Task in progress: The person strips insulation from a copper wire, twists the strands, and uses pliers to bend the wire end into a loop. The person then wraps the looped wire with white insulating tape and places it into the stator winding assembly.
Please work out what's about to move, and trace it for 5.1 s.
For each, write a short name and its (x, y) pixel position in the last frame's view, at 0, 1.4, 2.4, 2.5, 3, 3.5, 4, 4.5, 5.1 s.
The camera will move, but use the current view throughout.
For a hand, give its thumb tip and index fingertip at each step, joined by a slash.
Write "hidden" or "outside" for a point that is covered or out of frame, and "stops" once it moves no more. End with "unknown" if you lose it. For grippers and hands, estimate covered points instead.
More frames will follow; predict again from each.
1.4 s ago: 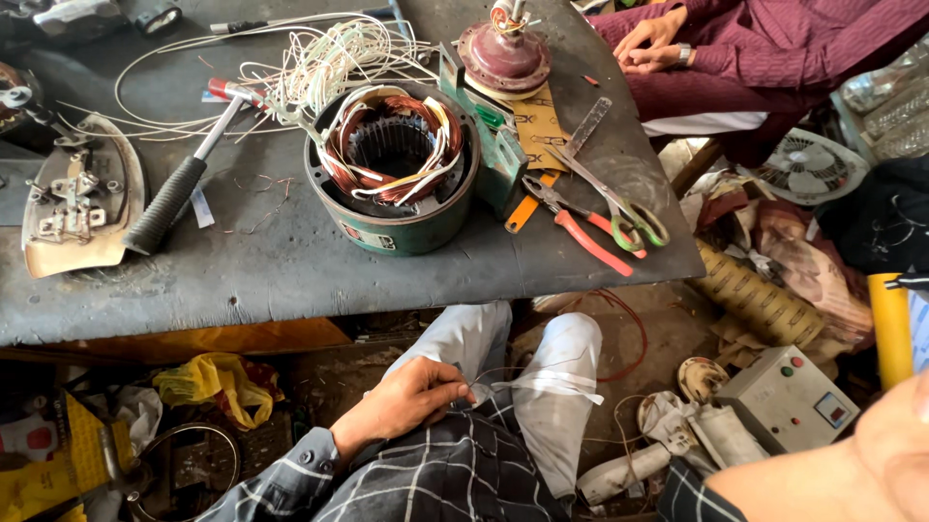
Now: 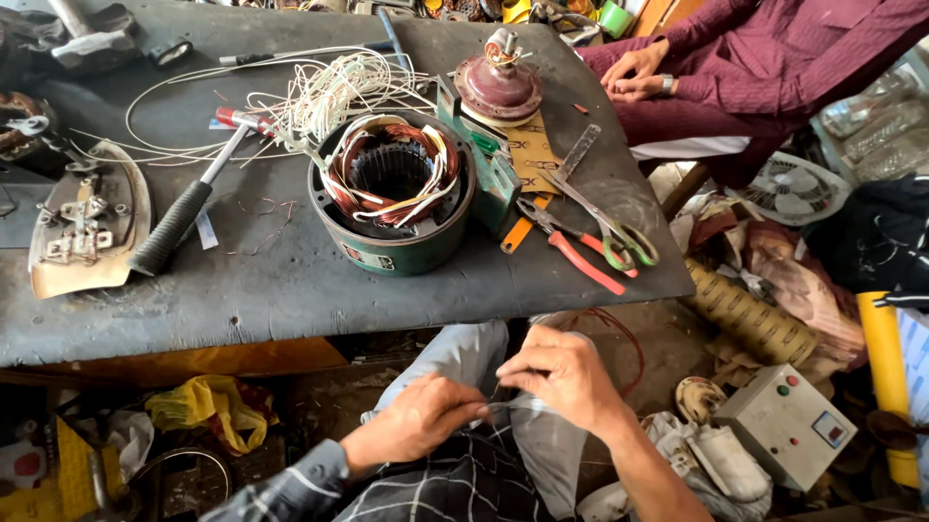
thin copper wire: (496, 402) (511, 345) (492, 333) (498, 322) (496, 319) (478, 345) (486, 334) (481, 344) (472, 374)
left hand: (478, 413)/(480, 411) (473, 374)/(489, 397) (474, 383)/(486, 378) (469, 369)/(491, 371) (450, 323)/(475, 343) (459, 310)/(480, 327) (458, 314)/(477, 332) (452, 329)/(470, 331) (459, 354)/(470, 305)
right hand: (507, 382)/(506, 371) (562, 321)/(561, 311) (518, 314)/(520, 309) (521, 312)/(524, 306) (522, 316)/(521, 307) (467, 371)/(465, 354) (471, 378)/(479, 348) (481, 364)/(485, 350) (491, 381)/(494, 372)

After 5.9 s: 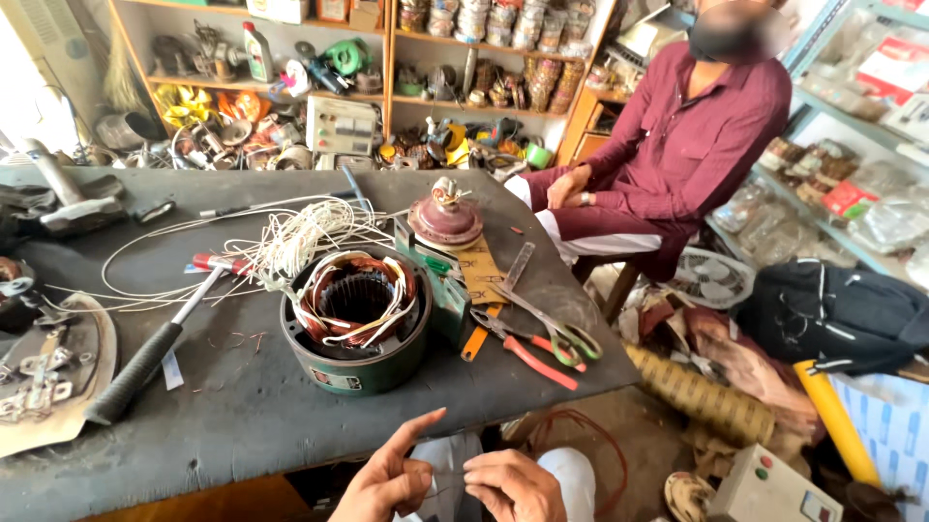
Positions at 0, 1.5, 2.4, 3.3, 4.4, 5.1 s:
left hand: (427, 481)/(440, 416) (433, 491)/(441, 472) (444, 473)/(437, 431) (448, 479)/(438, 422) (451, 476)/(443, 408) (449, 488)/(449, 414)
right hand: (466, 482)/(474, 475) (451, 499)/(455, 479) (450, 481)/(451, 456) (490, 474)/(478, 457) (487, 475)/(480, 457) (474, 494)/(465, 507)

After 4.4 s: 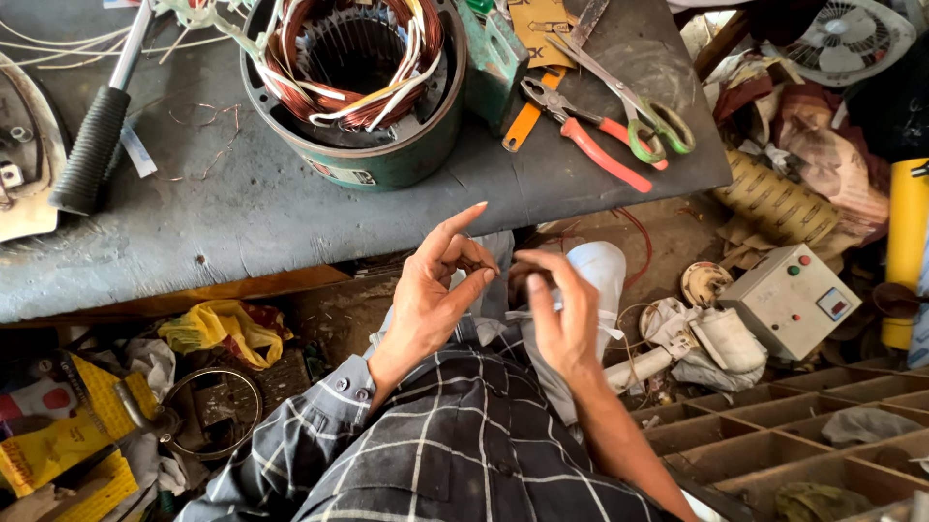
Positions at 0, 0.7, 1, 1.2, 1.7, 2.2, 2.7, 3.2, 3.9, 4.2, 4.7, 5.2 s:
thin copper wire: (498, 271) (499, 286) (529, 277) (517, 286) (506, 314) (490, 319) (505, 312) (502, 305) (499, 286) (492, 286) (484, 283) (499, 294)
red-handled pliers: (576, 119) (576, 119) (576, 119) (576, 119) (576, 119) (576, 119) (580, 118) (600, 153) (576, 298) (570, 304) (568, 356) (591, 305)
left hand: (492, 278)/(486, 205) (488, 289)/(493, 214) (467, 273)/(452, 186) (497, 271)/(497, 201) (478, 313)/(502, 256) (486, 329)/(476, 318) (487, 324)/(497, 304) (488, 306)/(495, 301) (482, 295)/(489, 286) (475, 295)/(479, 285) (452, 288)/(466, 276) (477, 295)/(480, 286)
right hand: (531, 277)/(525, 258) (513, 289)/(502, 300) (549, 278)/(544, 290) (543, 287)/(540, 300) (522, 313)/(529, 312) (494, 313)/(501, 308) (590, 168)/(614, 118) (613, 187)/(630, 183) (615, 309)/(602, 283) (616, 317)/(596, 301) (597, 401)/(579, 410) (616, 306)/(623, 282)

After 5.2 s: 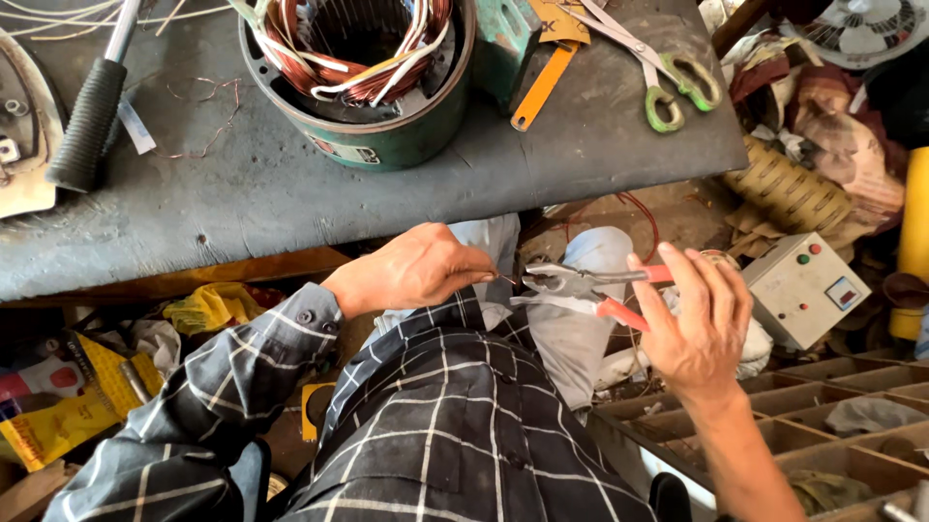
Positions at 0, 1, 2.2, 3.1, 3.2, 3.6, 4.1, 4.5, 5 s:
thin copper wire: (508, 280) (504, 266) (496, 263) (508, 262) (507, 261) (500, 259) (498, 260) (502, 267) (500, 260)
red-handled pliers: (602, 291) (565, 328) (568, 310) (594, 291) (592, 289) (580, 289) (580, 290) (569, 331) (591, 297)
left hand: (485, 281)/(488, 272) (464, 274)/(480, 256) (464, 272)/(473, 258) (480, 264)/(481, 257) (479, 265)/(482, 258) (476, 268)/(480, 260) (473, 268)/(475, 259) (464, 275)/(484, 253) (466, 263)/(470, 252)
right hand: (627, 293)/(635, 268) (608, 384)/(583, 392) (615, 345)/(605, 332) (629, 305)/(637, 274) (633, 304)/(633, 272) (631, 307)/(620, 290) (629, 306)/(618, 286) (611, 375)/(608, 390) (619, 333)/(622, 299)

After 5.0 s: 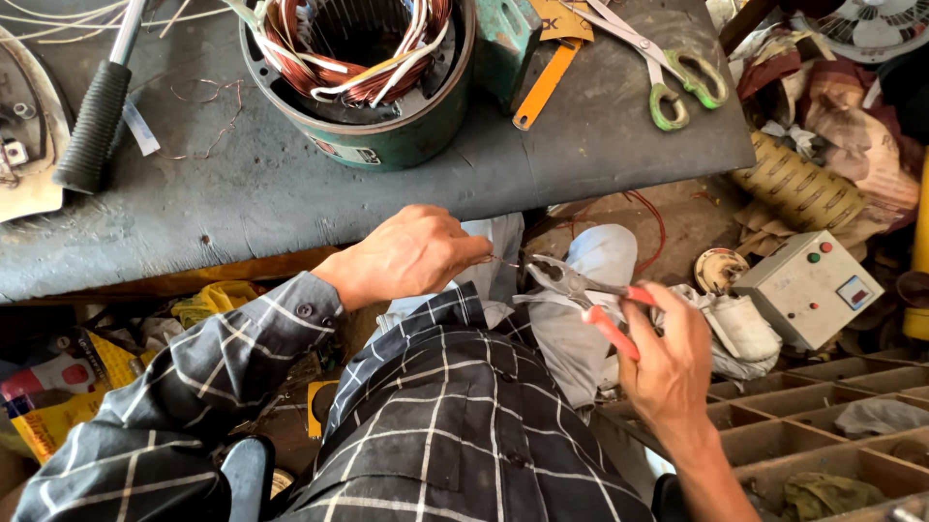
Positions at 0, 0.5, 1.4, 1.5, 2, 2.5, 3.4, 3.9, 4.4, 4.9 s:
red-handled pliers: (597, 299) (582, 295) (601, 305) (599, 300) (584, 293) (564, 330) (584, 293) (568, 310) (565, 321) (596, 306)
right hand: (625, 334)/(628, 300) (624, 320)/(622, 295) (617, 330)/(613, 310) (623, 323)/(624, 301) (619, 312)/(610, 293) (608, 383)/(602, 394) (623, 313)/(623, 297) (606, 335)/(602, 326) (596, 370)/(584, 381) (622, 347)/(614, 312)

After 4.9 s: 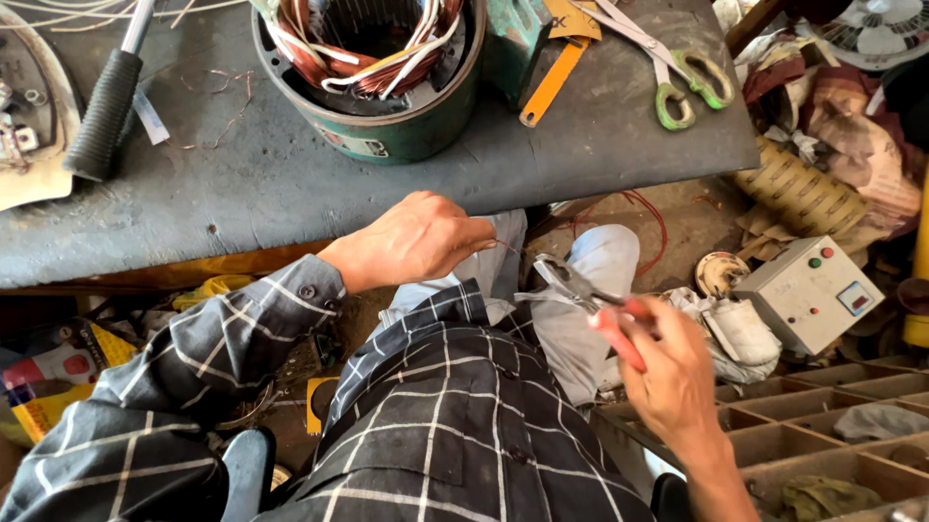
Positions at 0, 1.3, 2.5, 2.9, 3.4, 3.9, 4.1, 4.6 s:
thin copper wire: (508, 246) (512, 253) (504, 264) (507, 262) (502, 274) (492, 310) (493, 305) (488, 247)
red-handled pliers: (599, 306) (597, 290) (572, 330) (575, 331) (597, 328) (608, 341) (600, 334) (650, 155)
left hand: (488, 249)/(471, 242) (497, 255)/(493, 251) (470, 251)/(499, 226) (470, 243)/(503, 218) (474, 271)/(477, 266) (471, 315)/(461, 322) (473, 304)/(465, 326) (465, 266)/(488, 287)
right hand: (625, 347)/(617, 312) (640, 304)/(633, 290) (611, 383)/(602, 399) (612, 388)/(604, 403) (648, 377)/(602, 351) (670, 377)/(612, 344) (670, 372)/(604, 332) (655, 210)/(665, 175)

